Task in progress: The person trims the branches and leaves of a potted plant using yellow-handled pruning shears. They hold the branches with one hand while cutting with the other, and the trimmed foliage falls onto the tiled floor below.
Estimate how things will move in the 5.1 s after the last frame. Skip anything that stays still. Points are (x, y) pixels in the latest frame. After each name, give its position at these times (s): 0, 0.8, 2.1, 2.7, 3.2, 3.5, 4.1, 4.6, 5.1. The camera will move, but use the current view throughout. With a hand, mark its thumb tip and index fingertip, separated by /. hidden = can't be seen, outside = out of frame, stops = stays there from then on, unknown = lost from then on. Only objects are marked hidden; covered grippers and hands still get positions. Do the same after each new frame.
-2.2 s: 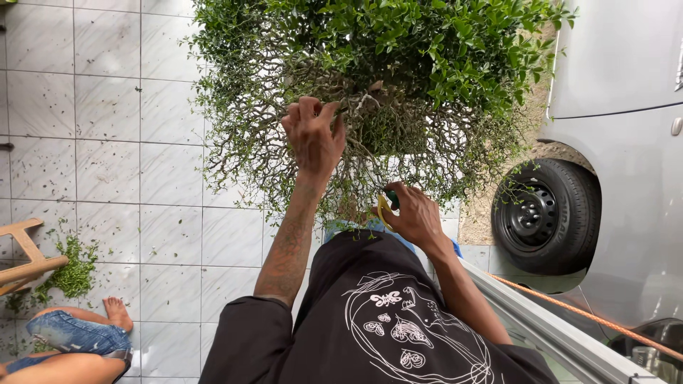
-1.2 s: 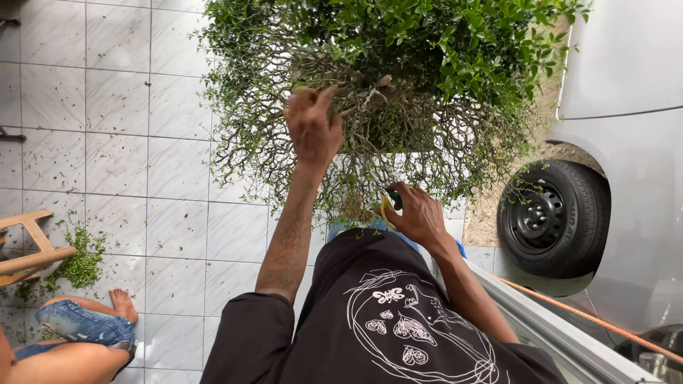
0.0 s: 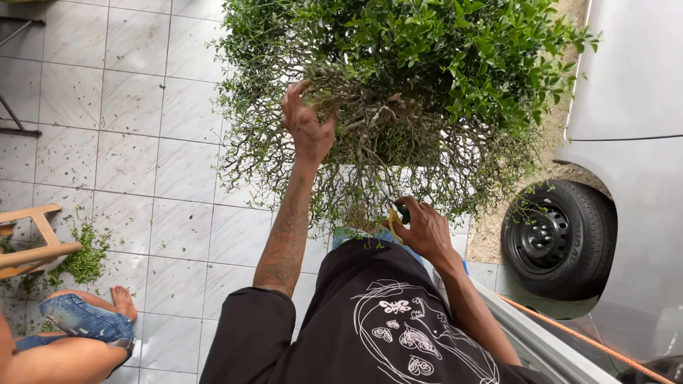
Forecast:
yellow and green handled pruning shears: (395, 212) (397, 212) (433, 230) (426, 219) (419, 192) (414, 186) (405, 172) (408, 175) (413, 181)
left hand: (334, 102)/(331, 104) (343, 116)/(353, 110) (405, 152)/(394, 146) (393, 156)/(388, 146) (394, 143)/(386, 137) (394, 143)/(388, 137) (387, 135)/(388, 140) (395, 139)/(387, 140) (395, 144)/(379, 144)
right hand: (395, 221)/(399, 203) (391, 218)/(400, 205) (427, 234)/(433, 217) (427, 231)/(431, 211) (419, 193)/(428, 186) (410, 194)/(424, 180) (403, 178)/(417, 162) (406, 182)/(418, 167) (411, 190)/(424, 173)

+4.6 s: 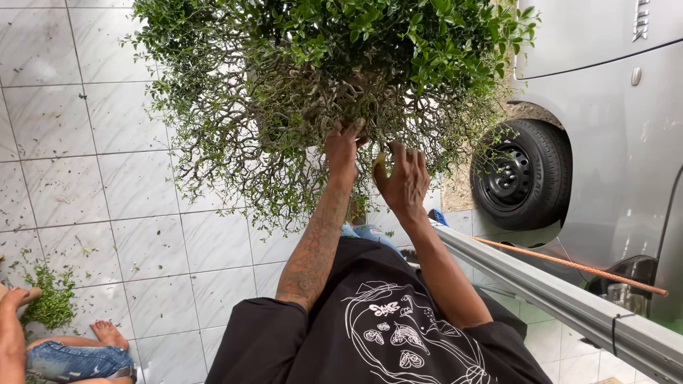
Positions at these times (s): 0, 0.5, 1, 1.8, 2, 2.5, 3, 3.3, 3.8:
yellow and green handled pruning shears: (381, 155) (388, 161) (391, 162) (394, 176) (398, 186) (380, 192) (389, 193) (390, 196) (393, 188)
left hand: (360, 119)/(352, 121) (361, 124)/(344, 125) (365, 125)/(354, 124) (362, 121)/(347, 120) (365, 123)/(346, 124) (364, 117)/(343, 119) (363, 109)/(341, 107) (355, 111)/(330, 114) (349, 129)/(359, 110)
right hand: (381, 163)/(390, 145) (388, 170)/(397, 150) (390, 172)/(400, 151) (385, 186)/(398, 168) (388, 193)/(403, 177) (380, 203)/(383, 181) (390, 204)/(393, 182) (390, 206)/(394, 184) (390, 196)/(395, 176)

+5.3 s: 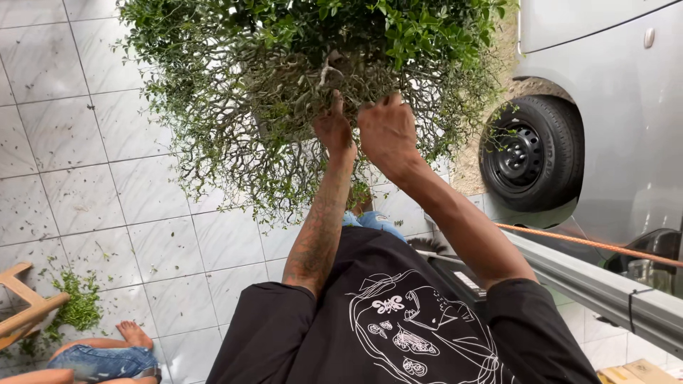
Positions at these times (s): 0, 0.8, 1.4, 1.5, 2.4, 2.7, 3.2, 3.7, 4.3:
yellow and green handled pruning shears: (364, 111) (356, 126) (359, 122) (366, 126) (400, 175) (376, 169) (362, 148) (356, 154) (384, 182)
left hand: (343, 109)/(331, 96) (340, 114)/(334, 93) (351, 114)/(338, 106) (355, 112)/(337, 105) (332, 101)/(328, 95) (340, 109)/(333, 105) (336, 114)/(335, 113) (334, 115)/(341, 120) (344, 100)/(340, 100)
right hand: (376, 124)/(378, 120) (369, 132)/(371, 124) (369, 124)/(368, 115) (373, 134)/(375, 123) (397, 186)/(404, 166) (374, 178)/(378, 161) (357, 137)/(353, 138) (356, 151)/(352, 150) (384, 182)/(378, 176)

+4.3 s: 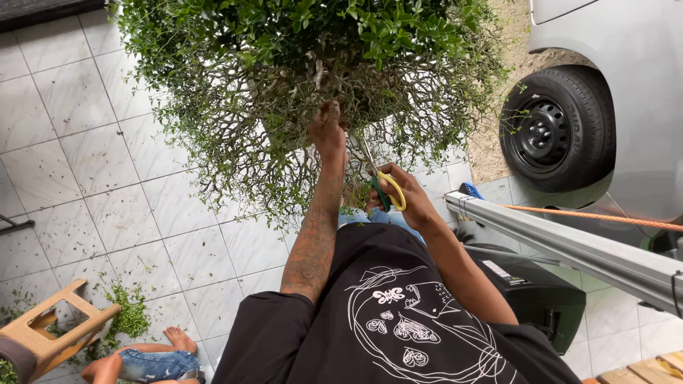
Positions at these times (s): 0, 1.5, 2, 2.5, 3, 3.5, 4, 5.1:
yellow and green handled pruning shears: (381, 181) (393, 190) (400, 185) (424, 156) (437, 116) (445, 46) (414, 42) (408, 72)
left hand: (334, 103)/(332, 103) (355, 120)/(355, 123) (357, 139)/(361, 151) (367, 79)/(350, 56) (389, 45)/(388, 40) (368, 2)/(367, 7) outside (357, 35)/(356, 27)
right hand: (379, 181)/(375, 176) (387, 197)/(391, 182) (392, 195)/(397, 173) (413, 168)/(426, 139) (430, 126)/(433, 101) (443, 71)/(455, 29) (412, 58)/(424, 25) (409, 88)/(418, 56)

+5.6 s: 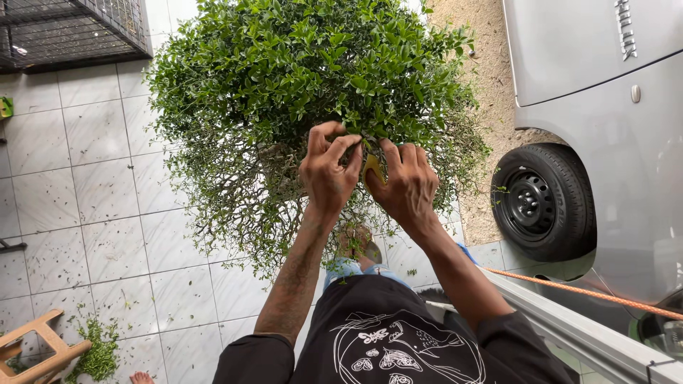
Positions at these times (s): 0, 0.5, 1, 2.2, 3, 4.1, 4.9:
yellow and green handled pruning shears: (372, 157) (373, 157) (450, 182) (368, 169) (406, 186) (382, 172) (377, 161)
left hand: (358, 141)/(357, 139) (368, 139)/(369, 137) (350, 157)/(351, 155) (361, 156)/(363, 154) (347, 143)/(347, 123) (344, 134)/(339, 124) (337, 130)/(339, 123)
right hand: (372, 166)/(383, 140) (375, 166)/(381, 146) (448, 177)/(458, 168) (367, 174)/(370, 155) (392, 189)/(413, 168) (379, 184)/(386, 161) (370, 173)/(370, 149)

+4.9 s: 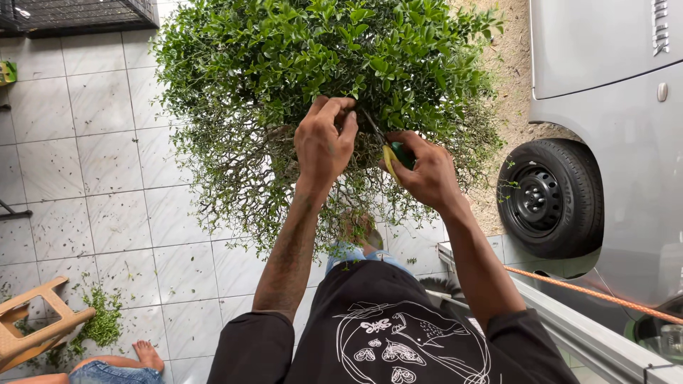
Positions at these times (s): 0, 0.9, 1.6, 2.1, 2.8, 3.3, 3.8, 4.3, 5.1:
yellow and green handled pruning shears: (391, 148) (415, 149) (418, 159) (397, 154) (403, 168) (399, 160) (404, 163) (432, 160) (408, 164)
left hand: (351, 114)/(353, 106) (352, 112)/(354, 111) (344, 119)/(354, 115) (343, 116)/(349, 111) (373, 140)/(357, 131) (373, 135)/(365, 128) (403, 121)/(386, 102) (438, 246)/(437, 244) (376, 137)/(373, 140)
right hand: (383, 161)/(384, 136) (400, 162)/(418, 135) (402, 170)/(419, 144) (399, 167)/(400, 139) (404, 180)/(405, 156) (397, 171)/(403, 147) (399, 169)/(403, 151) (423, 166)/(434, 150) (407, 172)/(413, 151)

